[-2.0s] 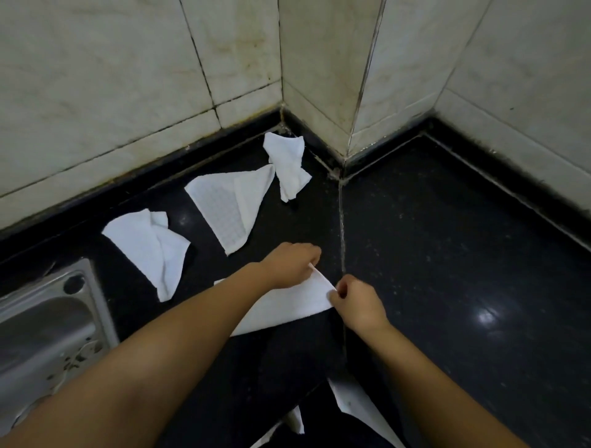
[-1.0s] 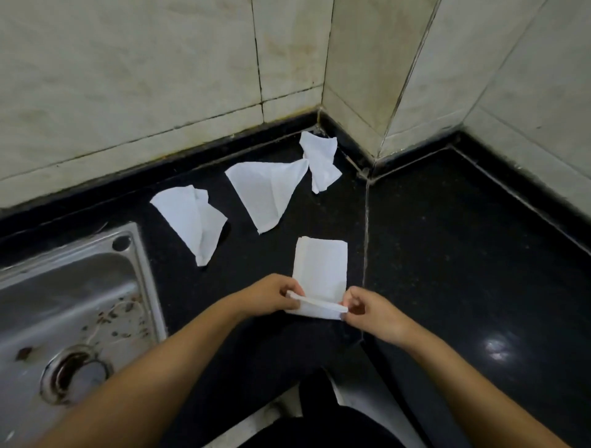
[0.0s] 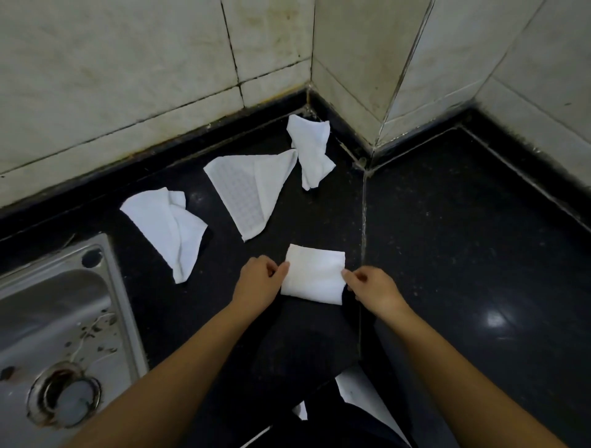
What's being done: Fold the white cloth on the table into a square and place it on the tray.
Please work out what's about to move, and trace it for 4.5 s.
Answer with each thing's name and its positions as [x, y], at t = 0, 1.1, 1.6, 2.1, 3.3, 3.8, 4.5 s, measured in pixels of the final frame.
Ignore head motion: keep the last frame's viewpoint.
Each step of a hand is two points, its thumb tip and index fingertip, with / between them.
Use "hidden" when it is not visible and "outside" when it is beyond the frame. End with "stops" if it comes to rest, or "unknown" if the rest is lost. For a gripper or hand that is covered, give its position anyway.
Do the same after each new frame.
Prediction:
white cloth: [314, 274] [312, 280] [359, 300] outside hidden hidden hidden
left hand: [287, 261]/[279, 270] [293, 264]/[286, 265] [336, 280]/[335, 276] outside unknown
right hand: [343, 268]/[348, 286] [334, 270]/[337, 267] [382, 304]/[383, 300] outside unknown

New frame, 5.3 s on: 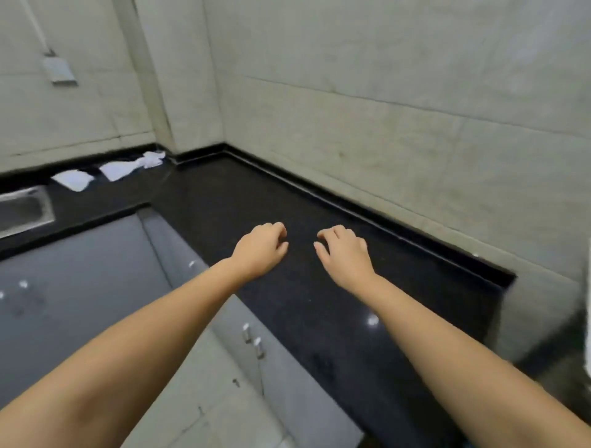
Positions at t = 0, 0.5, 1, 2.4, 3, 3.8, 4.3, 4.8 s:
white cloth: [152, 159] [152, 159] [152, 159] [153, 148] [146, 141] [155, 171] [162, 183] [161, 185]
left hand: [285, 241]/[283, 236] [144, 255]/[143, 249] [133, 201]/[132, 199] [154, 163]/[154, 165] [140, 145]/[137, 150] [141, 177]/[134, 182] [144, 179]/[138, 182] [142, 182]/[136, 185]
right hand: [317, 240]/[320, 232] [185, 252]/[191, 244] [165, 199]/[169, 196] [154, 158]/[156, 162] [144, 112]/[143, 114] [180, 174]/[178, 176] [188, 179]/[189, 183] [173, 175]/[175, 172]

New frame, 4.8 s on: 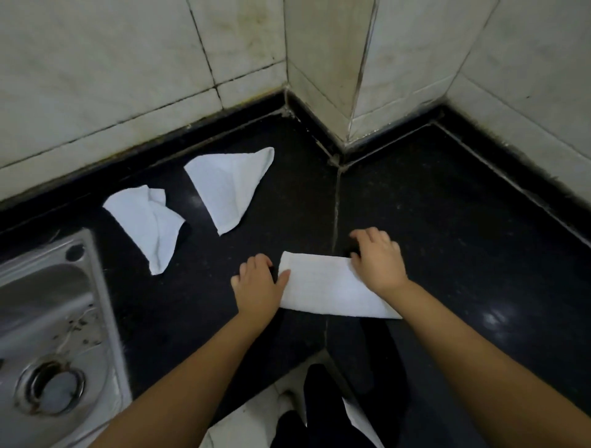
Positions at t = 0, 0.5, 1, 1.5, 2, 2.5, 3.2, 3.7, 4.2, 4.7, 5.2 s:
white cloth: [332, 286] [328, 292] [255, 211] [254, 314] [269, 275] [267, 279] [424, 391] hidden hidden hidden hidden
left hand: [285, 264]/[269, 262] [285, 279]/[282, 279] [240, 209]/[241, 207] [258, 309]/[258, 310] [256, 253]/[257, 253] [259, 267]/[246, 263] [384, 321]/[396, 321] outside unknown
right hand: [354, 249]/[352, 229] [298, 251]/[301, 249] [289, 200]/[288, 195] [296, 309]/[298, 312] [296, 247]/[297, 246] [297, 262]/[310, 254] [440, 347]/[433, 338] outside unknown

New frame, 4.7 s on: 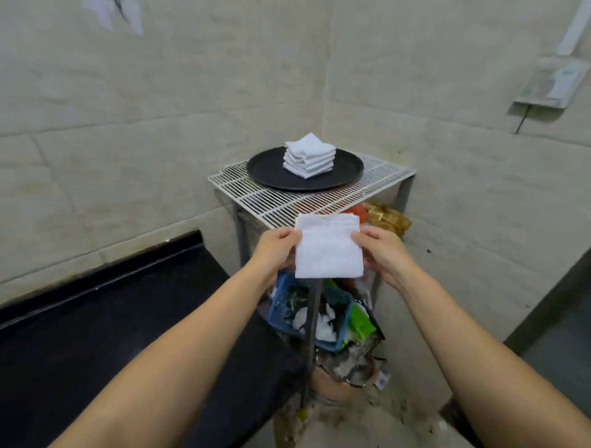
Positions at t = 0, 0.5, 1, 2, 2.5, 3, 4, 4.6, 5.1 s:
white cloth: [328, 246] [321, 135] [307, 150] hidden hidden hidden hidden hidden hidden
left hand: [299, 234]/[305, 241] [301, 131]/[300, 134] [290, 151]/[289, 151] outside unknown
right hand: [351, 234]/[346, 236] [335, 124]/[332, 131] [314, 142]/[311, 144] outside unknown

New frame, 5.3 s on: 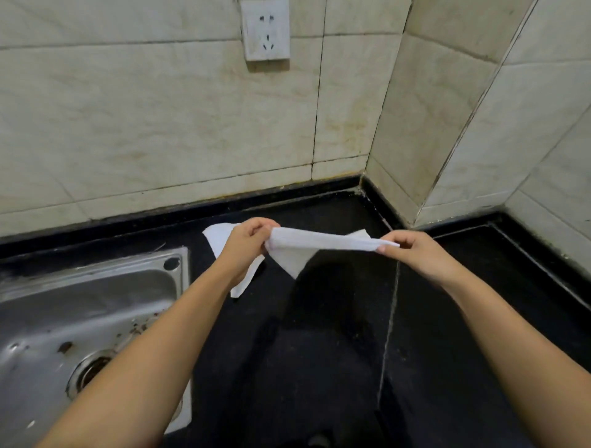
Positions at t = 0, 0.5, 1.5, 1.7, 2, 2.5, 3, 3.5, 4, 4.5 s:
white cloth: [319, 244] [331, 325] [326, 324] [328, 292] [332, 223] [315, 318] [314, 308] [315, 308] [441, 344] hidden
left hand: [268, 228]/[281, 229] [276, 308]/[285, 313] [286, 329]/[275, 320] [289, 277]/[294, 281] [311, 213]/[318, 212] [295, 337]/[298, 340] [292, 286]/[287, 289] [294, 298]/[288, 295] [417, 322]/[416, 315] unknown
right hand: [377, 248]/[375, 253] [377, 318]/[375, 324] [285, 301]/[284, 299] [319, 257]/[318, 258] [351, 208]/[350, 205] [337, 341]/[337, 340] [330, 282]/[333, 280] [332, 303]/[338, 298] [459, 357]/[460, 351] unknown

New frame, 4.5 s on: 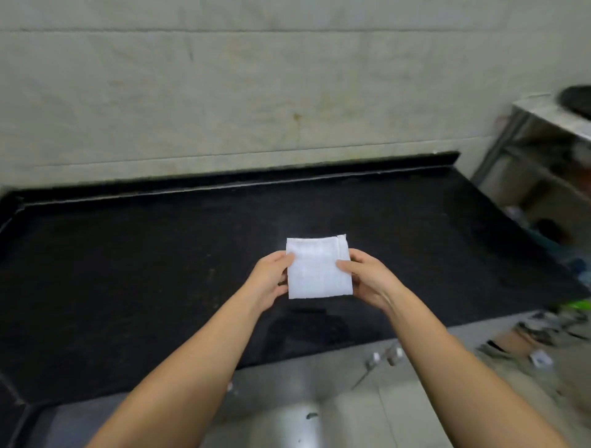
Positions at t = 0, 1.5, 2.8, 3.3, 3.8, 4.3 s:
white cloth: [319, 267] outside outside hidden hidden hidden
left hand: [295, 256]/[302, 256] outside [525, 140]/[520, 146] outside outside outside
right hand: [337, 265]/[331, 255] outside [551, 108]/[538, 111] [379, 362]/[356, 354] outside outside

